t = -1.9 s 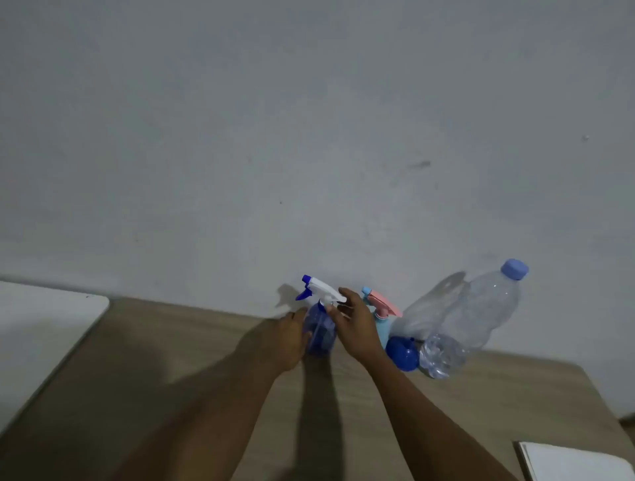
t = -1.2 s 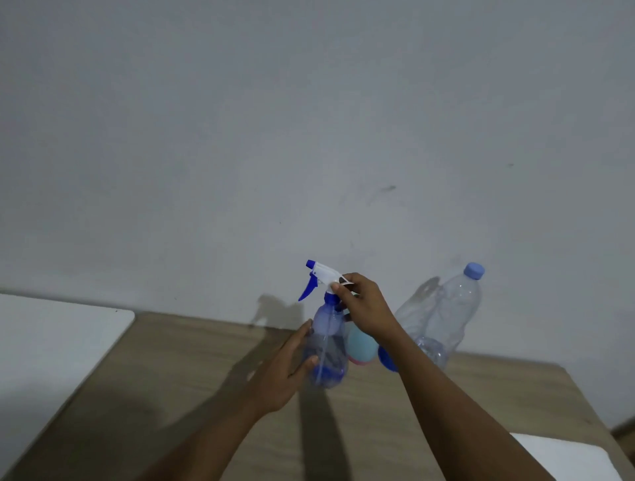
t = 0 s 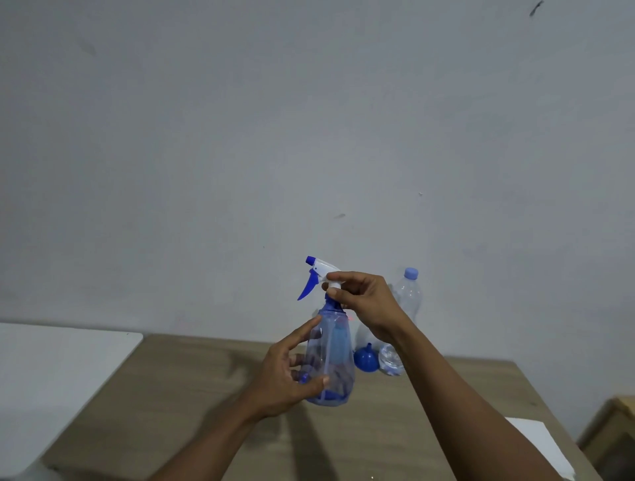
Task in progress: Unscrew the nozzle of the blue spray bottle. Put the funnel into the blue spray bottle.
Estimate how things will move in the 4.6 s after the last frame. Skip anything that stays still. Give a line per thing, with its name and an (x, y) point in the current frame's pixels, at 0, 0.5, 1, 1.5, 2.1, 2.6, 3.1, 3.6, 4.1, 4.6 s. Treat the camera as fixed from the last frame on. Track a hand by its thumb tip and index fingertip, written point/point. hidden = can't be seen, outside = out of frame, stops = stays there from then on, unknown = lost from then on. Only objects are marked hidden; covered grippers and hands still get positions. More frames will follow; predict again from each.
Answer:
translucent blue spray bottle: (330, 361) (333, 354) (329, 354) (329, 363) (331, 364) (329, 363) (316, 391) (324, 421) (325, 431) (324, 428)
white and blue spray nozzle: (323, 272) (327, 272) (325, 271) (323, 277) (325, 279) (324, 279) (388, 254) (381, 390) (379, 416) (379, 416)
left hand: (334, 378)/(322, 316) (339, 373)/(327, 314) (339, 376)/(321, 316) (332, 381)/(318, 323) (335, 383)/(321, 327) (332, 383)/(318, 327) (317, 420)/(310, 369) (324, 449)/(315, 399) (326, 460)/(310, 416) (326, 451)/(310, 413)
right hand: (330, 289)/(326, 277) (333, 291)/(333, 277) (334, 291)/(330, 279) (338, 300)/(329, 286) (339, 301)/(331, 287) (337, 304)/(329, 288) (385, 278)/(389, 265) (393, 406)/(386, 395) (397, 427)/(388, 416) (389, 397)/(394, 393)

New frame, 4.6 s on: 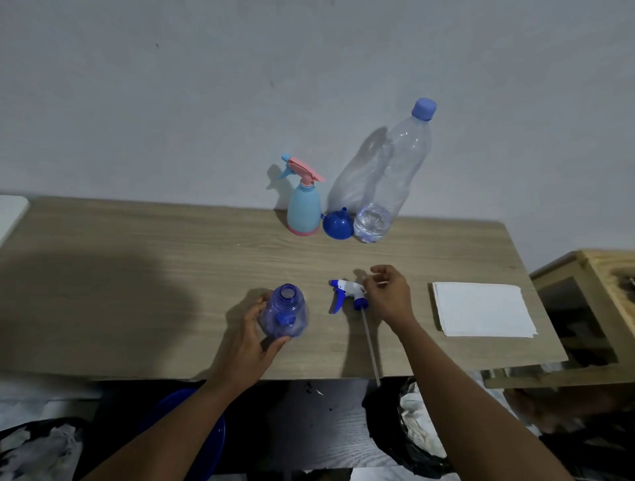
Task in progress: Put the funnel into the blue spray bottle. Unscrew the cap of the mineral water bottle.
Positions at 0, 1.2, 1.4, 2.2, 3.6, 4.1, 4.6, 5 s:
translucent blue spray bottle: (285, 312) (275, 298) (276, 295) (274, 298) (283, 300) stops
blue funnel: (337, 224) (327, 237) (328, 238) (313, 264) (278, 260) (275, 261) stops
clear mineral water bottle: (395, 174) (395, 174) (395, 174) (395, 174) (395, 174) (395, 174) (407, 188) (443, 243)
light blue bottle cap: (424, 109) (424, 109) (424, 109) (424, 109) (424, 109) (424, 109) (433, 124) (482, 174)
left hand: (286, 337)/(267, 299) (275, 317)/(251, 284) (280, 316)/(255, 282) (268, 309)/(266, 277) (276, 280)/(254, 247) (395, 165)/(372, 133) (404, 178)/(390, 150) (436, 234)/(432, 208)
right hand: (364, 275)/(370, 269) (317, 243)/(336, 228) (317, 243)/(338, 234) (309, 256)/(321, 231) (358, 223)/(335, 233) (449, 147)/(438, 148) (432, 175)/(439, 147) (486, 233)/(490, 195)

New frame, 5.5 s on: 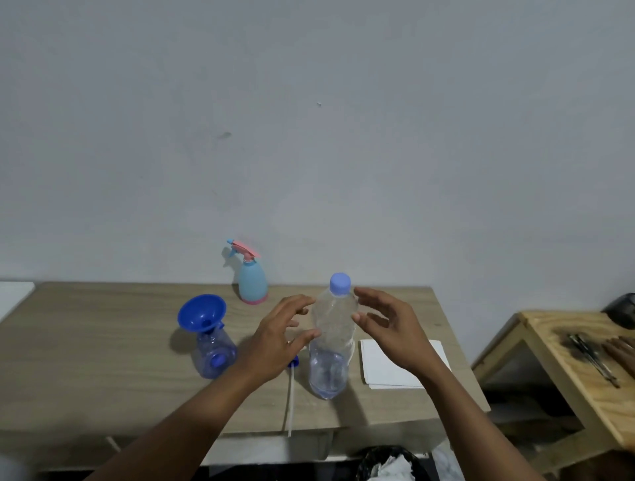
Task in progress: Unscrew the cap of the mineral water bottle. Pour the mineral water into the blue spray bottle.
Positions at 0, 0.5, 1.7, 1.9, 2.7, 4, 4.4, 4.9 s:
clear mineral water bottle: (333, 337) (334, 340) (334, 339) (334, 338) (334, 336) (274, 336) (260, 348) (271, 346)
light blue bottle cap: (340, 284) (340, 283) (340, 283) (341, 281) (376, 400) hidden hidden (323, 407)
left hand: (319, 330)/(318, 297) (329, 343)/(323, 296) (329, 341)/(320, 296) (329, 341)/(320, 295) (325, 340)/(320, 294) (205, 332)/(185, 296) (197, 327)/(189, 298) (198, 325)/(190, 296)
right hand: (353, 314)/(354, 290) (334, 284)/(338, 285) (340, 282)/(334, 268) (337, 283)/(339, 276) (375, 406)/(374, 401) (255, 339)/(261, 272) (239, 352)/(238, 280) (251, 352)/(230, 286)

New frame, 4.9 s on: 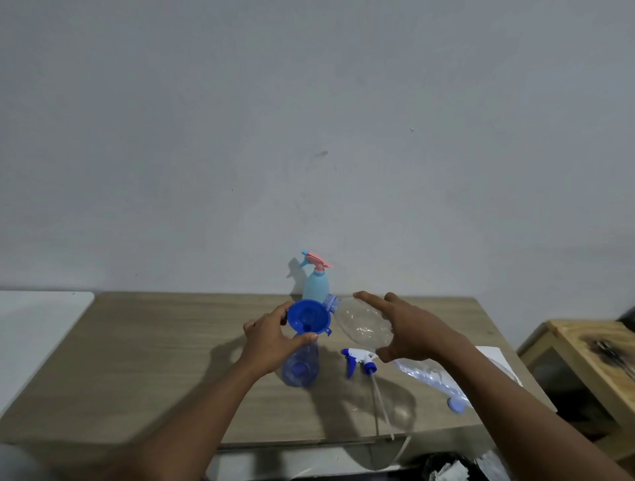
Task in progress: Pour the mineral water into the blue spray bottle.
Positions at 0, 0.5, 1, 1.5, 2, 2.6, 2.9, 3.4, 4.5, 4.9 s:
blue funnel: (309, 317) (308, 318) (309, 318) (309, 320) (308, 320) (308, 321) (307, 320) (307, 320) (306, 320) (354, 330)
clear mineral water bottle: (405, 349) (421, 345) (428, 347) (407, 351) (430, 321) (430, 327) (434, 322) stops
left hand: (318, 331)/(298, 303) (317, 331)/(296, 303) (318, 333)/(297, 303) (318, 335)/(298, 305) (316, 337)/(299, 308) (315, 336)/(297, 308) (315, 337)/(297, 310) (305, 341)/(280, 307) (292, 366)/(298, 342) (300, 365)/(297, 340)
right hand: (381, 355)/(356, 293) (382, 355)/(352, 293) (384, 356)/(355, 294) (382, 357)/(358, 294) (414, 318)/(447, 270) (422, 328)/(463, 290) (426, 314)/(481, 287) (378, 301)/(382, 287) (302, 340)/(317, 291) (347, 341)/(368, 303)

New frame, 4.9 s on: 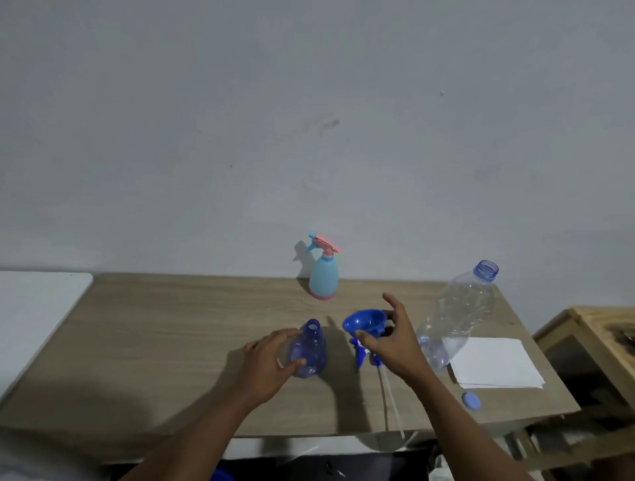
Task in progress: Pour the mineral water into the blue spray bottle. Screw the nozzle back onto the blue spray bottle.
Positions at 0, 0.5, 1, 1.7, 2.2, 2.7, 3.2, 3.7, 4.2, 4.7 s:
translucent blue spray bottle: (309, 350) (308, 347) (309, 346) (312, 345) (302, 342) (317, 358) (328, 355) (335, 363) (336, 359) (337, 353)
white and blue spray nozzle: (364, 348) (364, 348) (364, 348) (370, 347) (376, 266) (378, 180) (340, 245) (339, 258) (343, 250) (347, 245)
blue funnel: (365, 323) (345, 390) (340, 398) stops
left hand: (305, 361)/(302, 333) (309, 350)/(302, 333) (310, 351)/(304, 331) (314, 361)/(305, 322) (308, 354)/(294, 314) (321, 368)/(311, 320) (332, 358)/(320, 309) (338, 357)/(327, 305) (334, 351)/(328, 295) (339, 346)/(332, 289)
right hand: (357, 337)/(381, 295) (334, 409)/(341, 371) (327, 395)/(344, 362) (370, 352)/(375, 337) (380, 285)/(389, 264) (379, 210)/(396, 184) (347, 270)/(359, 242) (354, 282)/(353, 254) (360, 282)/(342, 270) (358, 280)/(343, 263)

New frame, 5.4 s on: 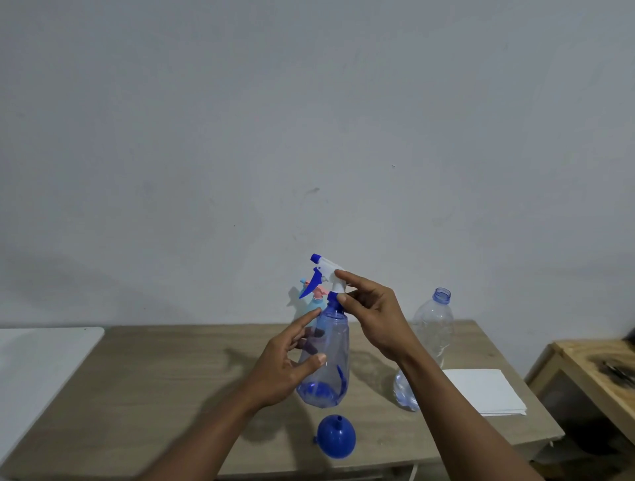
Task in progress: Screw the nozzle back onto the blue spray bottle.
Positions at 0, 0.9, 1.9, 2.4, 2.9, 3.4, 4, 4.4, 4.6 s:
translucent blue spray bottle: (324, 360) (325, 360) (321, 355) (319, 349) (317, 346) (318, 351) (346, 409) outside outside
white and blue spray nozzle: (328, 271) (331, 273) (326, 269) (325, 265) (325, 263) (326, 269) (353, 321) (348, 395) (343, 398)
left hand: (327, 355)/(317, 308) (324, 356)/(317, 310) (321, 350)/(312, 305) (320, 346)/(311, 299) (318, 343)/(310, 298) (321, 351)/(309, 304) (290, 403)/(272, 378) (259, 454)/(233, 422) (260, 456)/(235, 423)
right hand: (340, 294)/(334, 273) (342, 293)/(336, 280) (328, 295)/(329, 277) (337, 288)/(330, 275) (329, 291)/(329, 271) (330, 292)/(340, 282) (347, 320)/(339, 323) (341, 391)/(340, 412) (334, 393)/(347, 423)

